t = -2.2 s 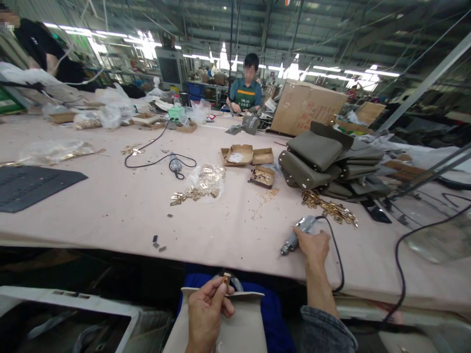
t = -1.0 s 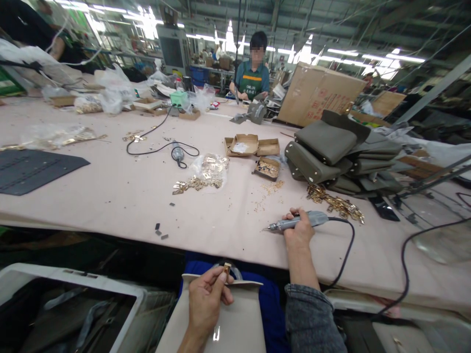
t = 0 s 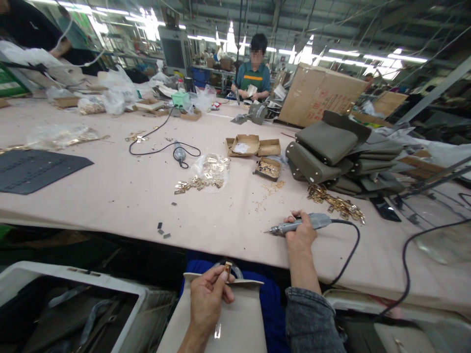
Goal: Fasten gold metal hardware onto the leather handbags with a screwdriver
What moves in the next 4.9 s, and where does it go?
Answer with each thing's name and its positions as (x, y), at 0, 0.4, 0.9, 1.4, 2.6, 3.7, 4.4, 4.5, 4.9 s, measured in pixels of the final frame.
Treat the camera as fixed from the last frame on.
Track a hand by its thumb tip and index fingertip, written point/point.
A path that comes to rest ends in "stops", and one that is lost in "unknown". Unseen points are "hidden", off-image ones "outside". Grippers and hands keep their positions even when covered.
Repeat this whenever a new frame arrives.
grey corded electric screwdriver: (301, 225) (301, 225) (302, 226) (304, 227) (303, 227) (300, 226) (295, 233) (290, 237) (278, 241)
beige leather handbag: (219, 318) (219, 320) (218, 320) (219, 322) (217, 323) (215, 322) (219, 331) (220, 334) (218, 336)
left hand: (229, 270)/(230, 268) (229, 270)/(230, 268) (230, 271)/(231, 269) (232, 270)/(233, 270) (232, 272)/(233, 272) (231, 272)/(233, 272) (237, 265)/(240, 272) stops
right hand: (301, 210)/(303, 215) (300, 211)/(303, 216) (301, 210)/(304, 216) (304, 213)/(306, 218) (304, 213)/(306, 219) (299, 212)/(301, 217) (292, 218)/(294, 221) (285, 220)/(288, 223) (272, 224)/(276, 228)

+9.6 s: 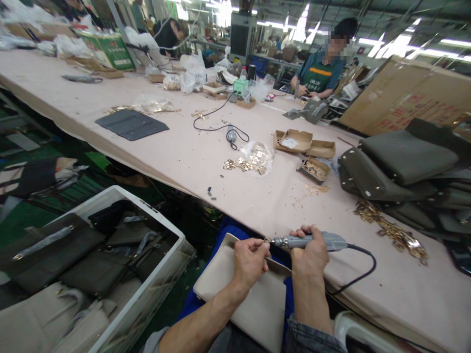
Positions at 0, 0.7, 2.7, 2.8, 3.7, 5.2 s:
grey corded electric screwdriver: (311, 241) (310, 242) (307, 243) (309, 243) (331, 239) (318, 238)

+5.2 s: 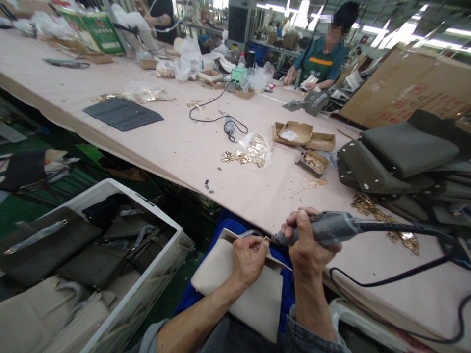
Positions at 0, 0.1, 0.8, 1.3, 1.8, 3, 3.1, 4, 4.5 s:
grey corded electric screwdriver: (319, 230) (319, 231) (321, 240) (323, 246) (330, 253) (329, 222) (327, 222) (298, 234) (295, 233)
beige leather handbag: (241, 280) (241, 280) (243, 280) (245, 282) (245, 284) (252, 269) stops
small gold metal clasp: (266, 239) (266, 239) (265, 237) (267, 235) (268, 235) (269, 222) stops
left hand: (268, 241)/(269, 252) (268, 241)/(269, 251) (269, 241)/(268, 252) (270, 240)/(271, 244) (269, 237)/(271, 246) (267, 228)/(269, 219) stops

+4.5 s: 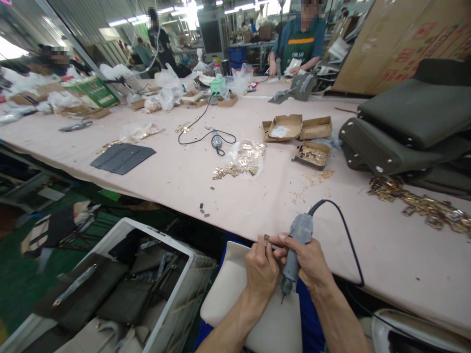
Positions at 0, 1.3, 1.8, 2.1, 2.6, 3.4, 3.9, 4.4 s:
grey corded electric screwdriver: (296, 250) (296, 250) (296, 249) (295, 249) (294, 245) (288, 234) stops
right hand: (279, 235)/(279, 236) (279, 235)/(279, 234) (278, 234)/(278, 234) (276, 234)/(276, 234) (274, 236)/(274, 235) (272, 237)/(271, 239) stops

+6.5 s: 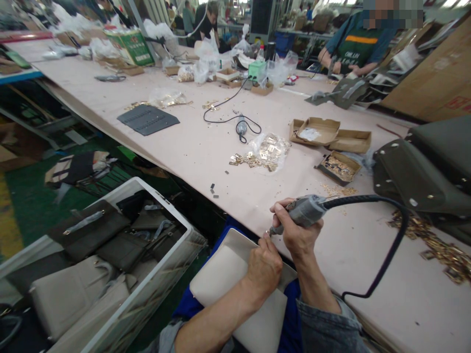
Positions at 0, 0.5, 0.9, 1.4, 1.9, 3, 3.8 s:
grey corded electric screwdriver: (300, 215) (293, 213) (301, 214) (305, 215) (306, 214) (314, 217) (311, 216)
right hand: (277, 204)/(277, 208) (271, 204)/(275, 207) (278, 204)/(281, 203) (283, 202)/(283, 205) (287, 200)/(288, 203) (295, 201)/(295, 206) (292, 202)/(293, 206)

